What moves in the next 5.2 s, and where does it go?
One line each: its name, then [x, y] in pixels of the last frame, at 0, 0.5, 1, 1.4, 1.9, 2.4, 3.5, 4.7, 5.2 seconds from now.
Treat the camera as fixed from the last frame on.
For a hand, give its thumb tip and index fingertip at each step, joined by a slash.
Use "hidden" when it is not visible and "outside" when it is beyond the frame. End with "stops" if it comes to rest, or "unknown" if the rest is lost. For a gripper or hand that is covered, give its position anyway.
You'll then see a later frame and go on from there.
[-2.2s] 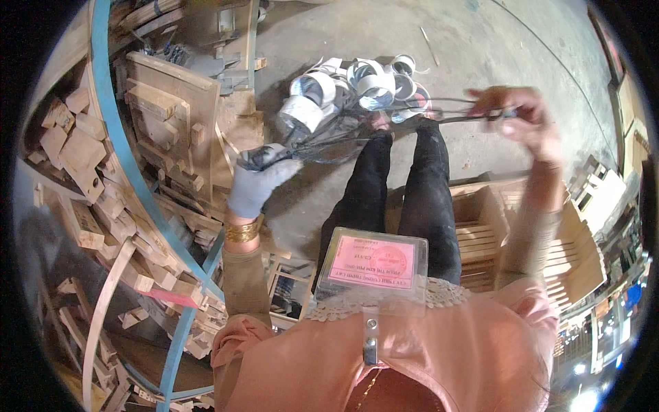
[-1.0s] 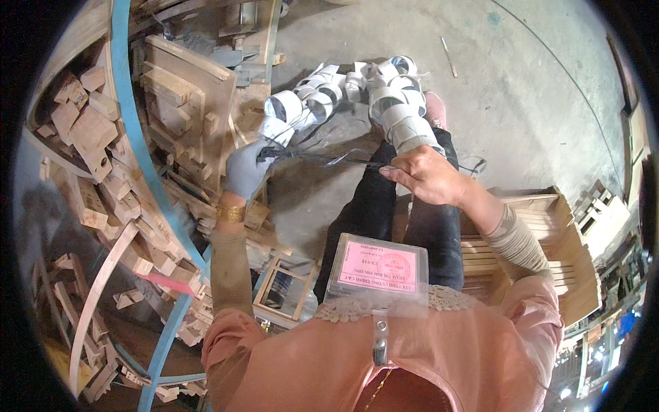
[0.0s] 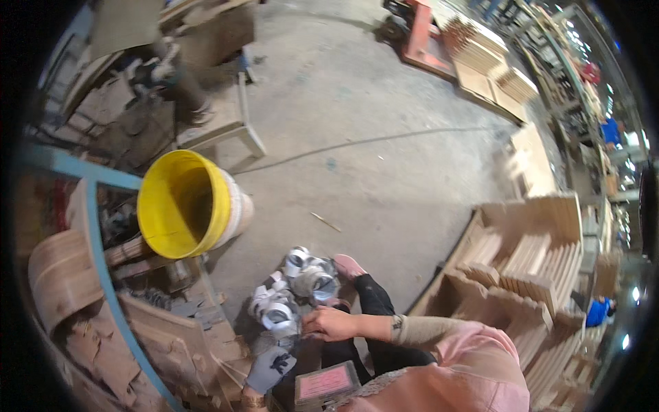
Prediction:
bunch of white rings strung on black straps: [293, 294] [282, 308] [268, 349] [270, 404] outside [398, 411] [408, 411] [582, 95] [563, 77]
left hand: [290, 361]/[288, 358] [275, 364]/[276, 358] [295, 382]/[293, 372] outside/[272, 407] [320, 407]/[313, 407] outside outside [591, 67]/[589, 71] [587, 39]/[587, 42]
right hand: [313, 339]/[306, 336] [302, 360]/[294, 349] [302, 375]/[304, 369] [274, 383]/[279, 379] [275, 370]/[268, 370] outside outside [507, 183]/[492, 188] [559, 128]/[556, 129]

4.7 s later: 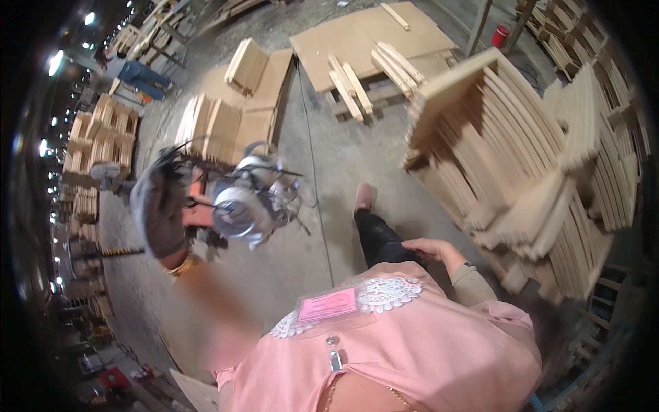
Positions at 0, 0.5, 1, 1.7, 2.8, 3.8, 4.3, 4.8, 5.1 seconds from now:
bunch of white rings strung on black straps: [252, 198] [212, 59] outside outside outside outside outside outside outside
left hand: [156, 176]/[170, 164] [124, 26]/[130, 24] outside outside outside outside outside stops
right hand: [403, 243]/[404, 250] [303, 56]/[304, 58] [363, 60]/[363, 66] outside outside outside outside outside outside

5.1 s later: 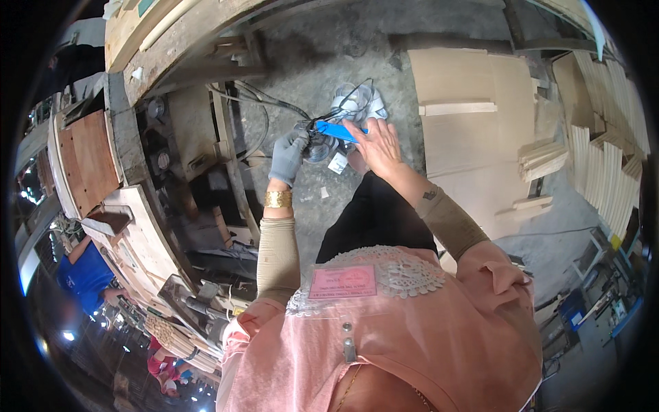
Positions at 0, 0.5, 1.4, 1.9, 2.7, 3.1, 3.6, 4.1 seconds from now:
bunch of white rings strung on black straps: [345, 118] [325, 122] [329, 105] [312, 122] [307, 132] [376, 135] [542, 276] [559, 319]
blue utility knife: [339, 131] [369, 89] [413, 35] outside outside stops
left hand: [305, 134]/[309, 138] [348, 107]/[352, 106] [294, 134]/[303, 135] [267, 186]/[275, 187] [267, 233]/[266, 227] [254, 191]/[255, 185] [276, 93]/[279, 50] unknown
right hand: [360, 142]/[348, 123] [402, 88]/[403, 87] [416, 64]/[425, 47] outside [314, 105]/[318, 107] [446, 113]/[435, 131] [608, 313]/[596, 310] [580, 368]/[575, 369]

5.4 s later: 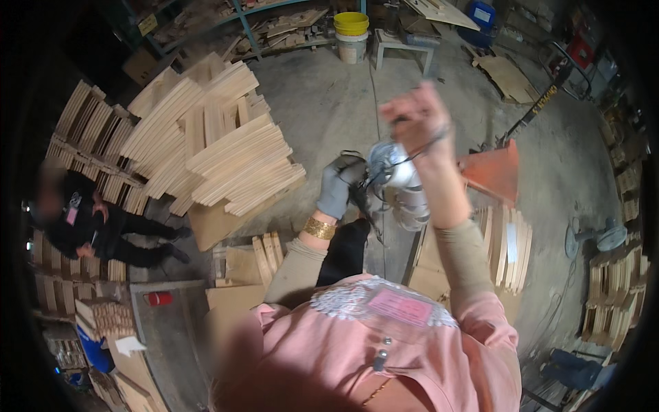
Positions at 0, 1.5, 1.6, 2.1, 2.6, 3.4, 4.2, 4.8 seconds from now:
bunch of white rings strung on black straps: [393, 185] outside outside [274, 4] outside [263, 0] [265, 4] [245, 14]
white tape-like ring: hidden outside outside [267, 6] [252, 2] [253, 1] outside outside
left hand: [350, 167]/[352, 163] outside outside [272, 3]/[272, 5] outside outside/[258, 1] outside/[244, 2] [240, 13]/[243, 15]
right hand: [427, 79]/[414, 100] outside outside outside outside outside outside [263, 1]/[261, 3]

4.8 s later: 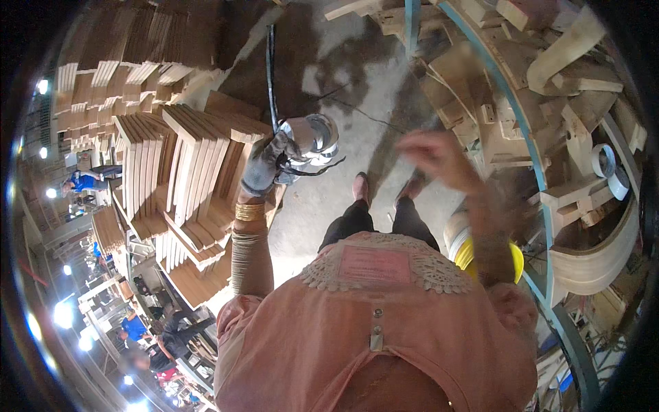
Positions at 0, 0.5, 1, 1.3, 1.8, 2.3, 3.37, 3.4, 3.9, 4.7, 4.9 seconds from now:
bunch of white rings strung on black straps: [307, 142] [333, 143] [358, 158] [361, 163] [350, 163] [351, 163] [343, 157] stops
left hand: [283, 141]/[291, 151] [303, 150]/[305, 149] [301, 205]/[301, 212] [310, 227]/[312, 230] [315, 195]/[322, 199] [309, 198]/[313, 196] [334, 188]/[342, 194] [334, 189]/[341, 195] [336, 199]/[342, 200] [332, 198]/[340, 197] [345, 195]/[350, 192]
right hand: [411, 152]/[406, 143] [352, 124]/[351, 140] [431, 158]/[427, 173] [417, 174]/[414, 188] [391, 191]/[395, 188] [402, 168]/[404, 173] [350, 104]/[344, 104] [351, 113]/[346, 114] [343, 197]/[335, 192] [362, 181]/[367, 181] [353, 199]/[357, 198]

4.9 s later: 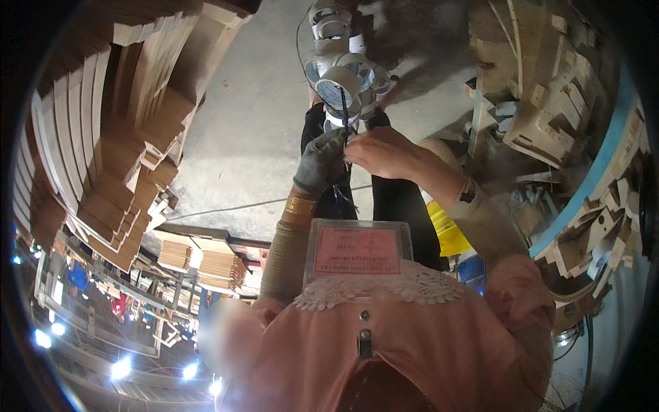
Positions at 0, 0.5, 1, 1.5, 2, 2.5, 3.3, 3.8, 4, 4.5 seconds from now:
bunch of white rings strung on black straps: [343, 74] [332, 79] [329, 79] [328, 76] [330, 74] [331, 75] [376, 113] [503, 311] [529, 328] [524, 361]
left hand: [336, 142]/[343, 134] [304, 138]/[311, 139] [294, 142]/[302, 143] [298, 133]/[306, 137] [300, 138]/[301, 142] [296, 140]/[296, 140] [328, 166]/[344, 135] outside/[615, 338] unknown
right hand: [354, 158]/[359, 155] outside/[409, 2] [311, 140]/[306, 136] [310, 139]/[301, 129] [312, 131]/[312, 125] [324, 115]/[323, 108] [379, 119]/[378, 113] [528, 234]/[522, 191] [581, 271]/[571, 249] [581, 331]/[574, 313]

